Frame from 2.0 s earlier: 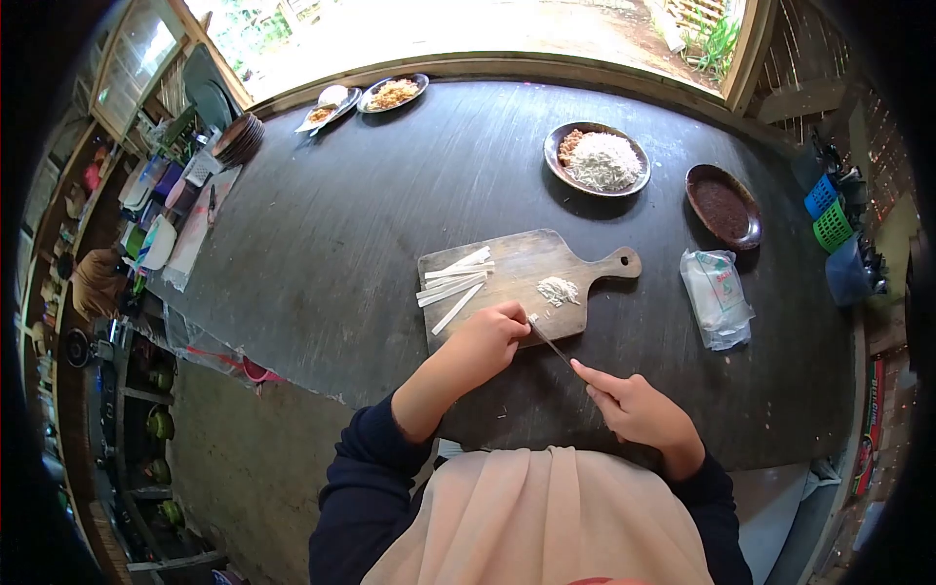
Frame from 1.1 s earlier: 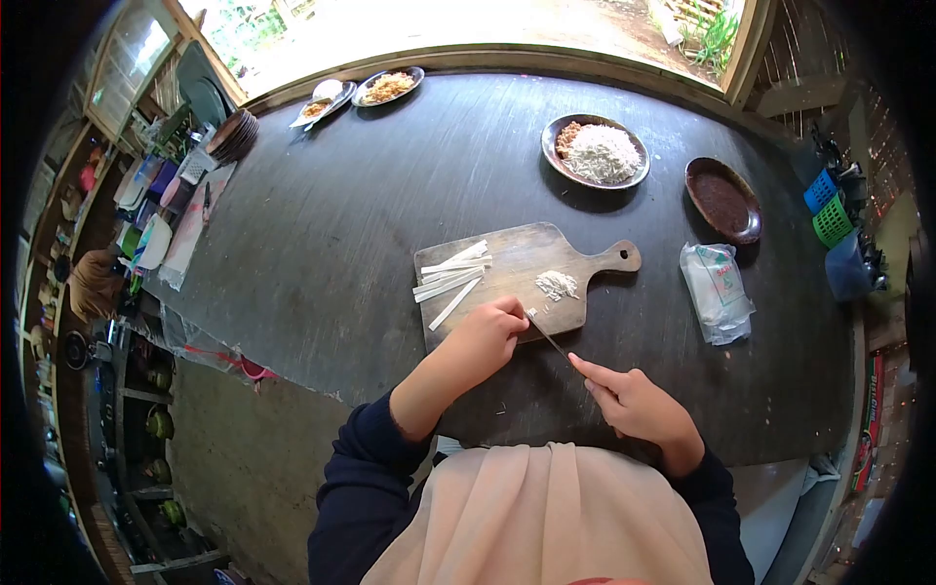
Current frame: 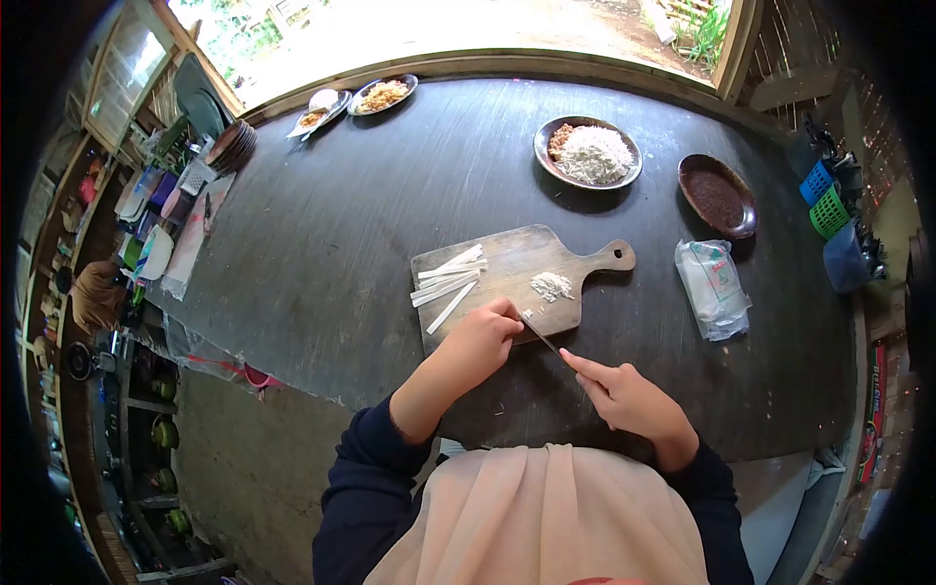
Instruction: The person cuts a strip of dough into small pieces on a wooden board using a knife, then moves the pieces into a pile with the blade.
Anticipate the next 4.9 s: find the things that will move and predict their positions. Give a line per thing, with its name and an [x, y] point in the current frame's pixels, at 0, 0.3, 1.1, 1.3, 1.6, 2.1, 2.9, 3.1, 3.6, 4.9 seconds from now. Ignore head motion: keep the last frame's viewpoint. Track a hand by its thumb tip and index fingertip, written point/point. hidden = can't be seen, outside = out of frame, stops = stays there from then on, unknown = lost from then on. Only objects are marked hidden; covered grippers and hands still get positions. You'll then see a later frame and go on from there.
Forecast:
short white dough strip: [524, 314] [523, 315] [523, 317] [521, 316] [521, 316] [521, 316] [521, 316] [522, 316] [520, 316] [504, 313]
left hand: [510, 337]/[522, 330] [509, 336]/[520, 331] [507, 337]/[520, 332] [508, 338]/[521, 332] [507, 339]/[520, 333] [507, 338]/[519, 333] [507, 337]/[520, 332] [507, 336]/[520, 332] [507, 337]/[520, 333] [500, 317]/[509, 312]

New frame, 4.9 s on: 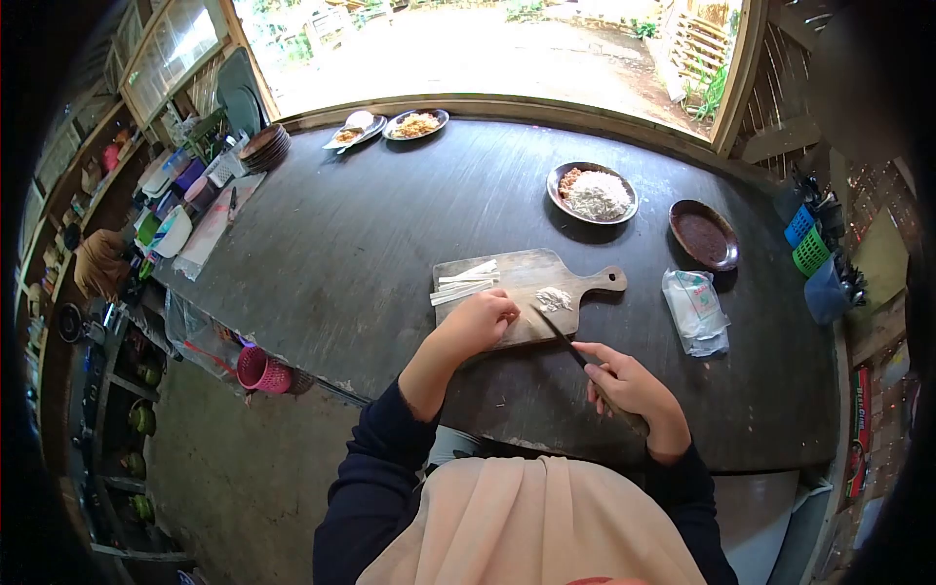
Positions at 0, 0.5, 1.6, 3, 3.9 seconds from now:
short white dough strip: [512, 316] [517, 317] [534, 317] stops
left hand: [509, 319]/[517, 316] [512, 319]/[520, 313] [527, 334]/[538, 327] stops

